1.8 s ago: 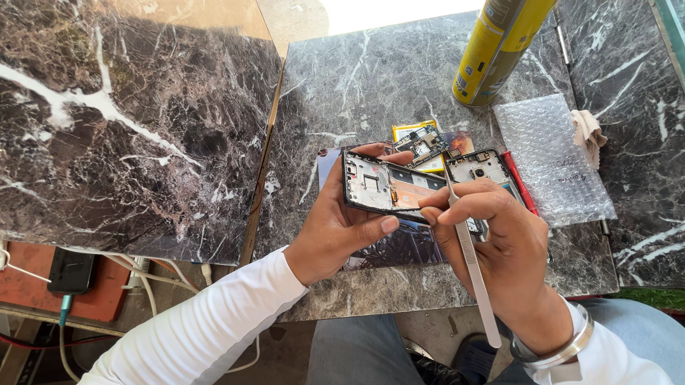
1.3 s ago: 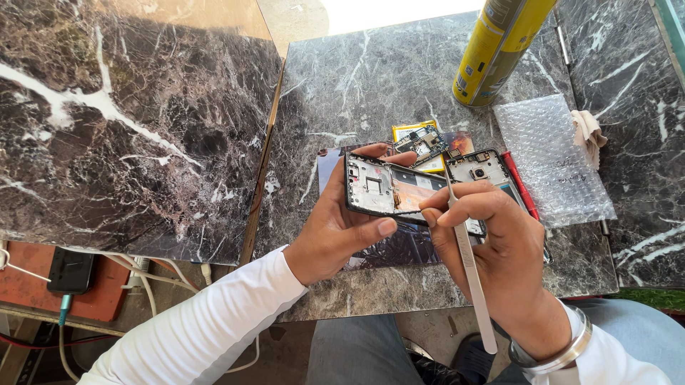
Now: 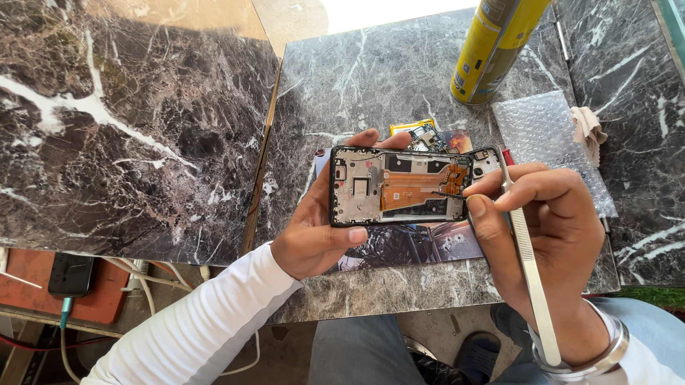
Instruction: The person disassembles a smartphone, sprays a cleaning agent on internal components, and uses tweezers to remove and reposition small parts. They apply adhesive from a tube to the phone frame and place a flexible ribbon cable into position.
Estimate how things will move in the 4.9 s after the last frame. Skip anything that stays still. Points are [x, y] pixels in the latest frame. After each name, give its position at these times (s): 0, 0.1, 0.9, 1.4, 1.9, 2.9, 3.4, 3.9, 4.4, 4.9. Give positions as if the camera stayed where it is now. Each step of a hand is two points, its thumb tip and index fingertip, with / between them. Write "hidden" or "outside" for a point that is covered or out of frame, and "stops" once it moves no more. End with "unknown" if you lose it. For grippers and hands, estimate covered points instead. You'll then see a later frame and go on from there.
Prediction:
phone frame with orange ribbon cable: [400, 187] [399, 187] [388, 198] [344, 181] [347, 185] [357, 187] stops
metal tweezers: [529, 259] [530, 258] [544, 254] [571, 216] [530, 234] [487, 241] [476, 245] [473, 248] [480, 244] [500, 241]
left hand: [361, 238]/[373, 134] [362, 239]/[374, 134] [340, 230]/[377, 133] [300, 131]/[361, 132] [343, 156]/[340, 137] [358, 183]/[309, 120] stops
right hand: [478, 202]/[506, 202] [479, 200]/[507, 200] [495, 194]/[525, 187] [536, 163]/[560, 161] [501, 197]/[515, 186] [471, 209]/[484, 196] [459, 219]/[471, 202] [457, 222]/[469, 207] [460, 219]/[472, 203] [479, 210]/[484, 199]

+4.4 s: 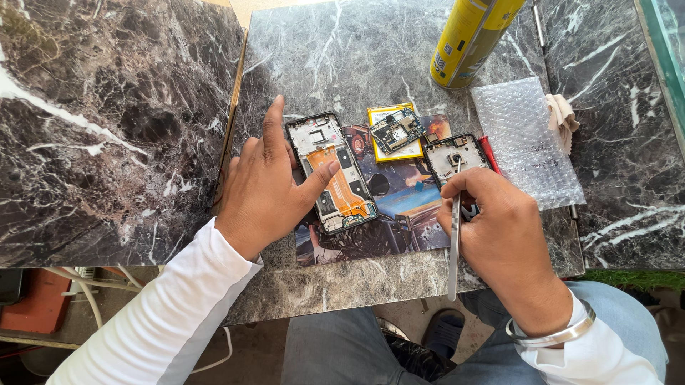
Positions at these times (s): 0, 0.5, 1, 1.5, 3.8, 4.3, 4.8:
metal tweezers: [455, 231] [474, 228] [540, 206] hidden [518, 149] stops
left hand: [333, 170]/[272, 97] [333, 173]/[275, 99] [342, 169]/[333, 157] [352, 169]/[333, 180] unknown
right hand: [436, 206]/[448, 191] [455, 197]/[461, 186] [493, 159]/[491, 149] [487, 175]/[495, 197] outside unknown

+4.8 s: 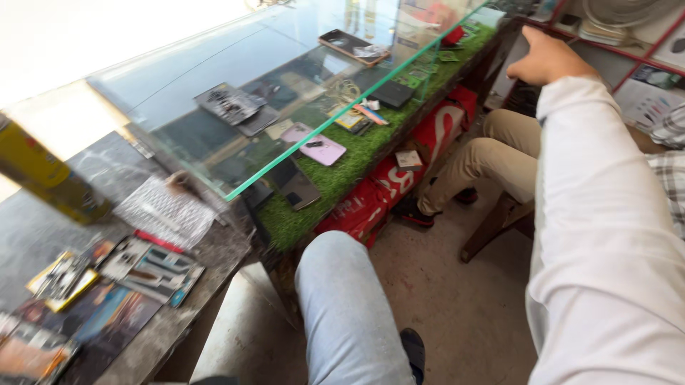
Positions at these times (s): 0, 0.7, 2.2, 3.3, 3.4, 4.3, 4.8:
left hand: outside/[38, 289] outside outside outside outside outside outside
right hand: [484, 70]/outside [372, 278]/[373, 260] [140, 162]/[138, 147] [109, 124]/[109, 119] [155, 112]/[154, 103] [392, 89]/[393, 91] [470, 122]/[465, 125]

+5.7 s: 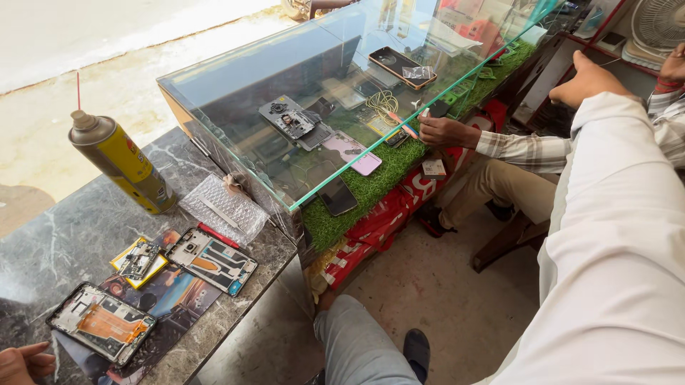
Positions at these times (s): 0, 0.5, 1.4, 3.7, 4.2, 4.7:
left hand: [55, 275]/[94, 285] [25, 280]/[62, 294] [7, 309]/[42, 314] [6, 324]/[43, 322] [10, 325]/[46, 322] [11, 326]/[45, 322]
right hand: [527, 93]/[569, 26] [524, 99]/[563, 30] [533, 113]/[576, 47] unknown

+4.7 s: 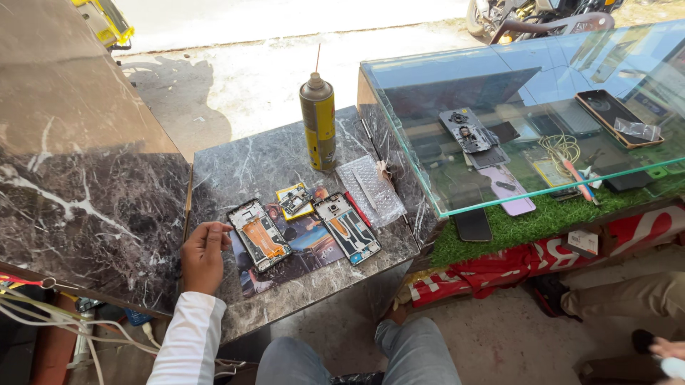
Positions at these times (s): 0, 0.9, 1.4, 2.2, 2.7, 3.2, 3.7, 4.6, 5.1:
white adhesive tube: hidden outside [350, 327] [353, 256] [370, 207] [355, 212] [350, 215] stops
small white tube cap: hidden [325, 381] [307, 315] hidden hidden hidden hidden hidden hidden
left hand: [218, 215]/[233, 222] outside/[325, 374] [300, 308]/[298, 313] [249, 188]/[251, 192] [292, 201]/[296, 197] [316, 223]/[316, 222] [316, 229]/[318, 228] stops

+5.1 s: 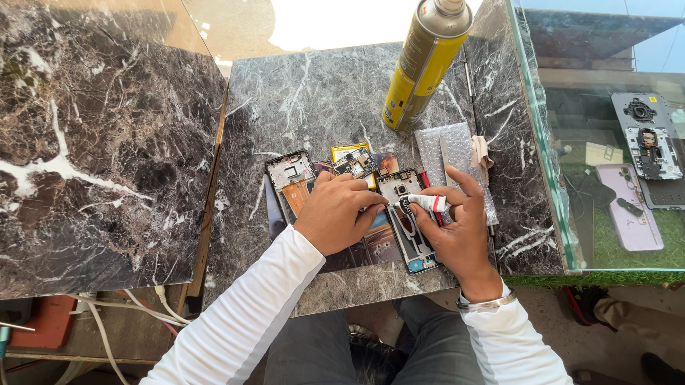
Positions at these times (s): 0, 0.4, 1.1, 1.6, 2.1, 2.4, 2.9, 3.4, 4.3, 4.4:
white adhesive tube: [424, 202] [422, 205] [491, 263] [437, 362] [438, 371] [439, 368] [437, 367] [437, 367] [395, 358] [377, 344]
small white tube cap: hidden hidden hidden [379, 343] [398, 366] [400, 366] [399, 363] [398, 359] [352, 323] [336, 301]
left hand: [375, 212]/[381, 205] [378, 210]/[380, 206] [330, 210]/[356, 200] [378, 353]/[380, 332] [401, 379]/[396, 359] [403, 379]/[397, 357] [401, 376]/[397, 353] [400, 373]/[397, 348] [396, 374]/[398, 344] [371, 352]/[377, 334]
right hand: [414, 209]/[451, 170] [415, 210]/[451, 171] [514, 275]/[511, 265] outside/[436, 336] outside/[431, 338] outside/[430, 335] outside/[429, 334] outside/[428, 336] outside/[411, 345] outside/[407, 349]

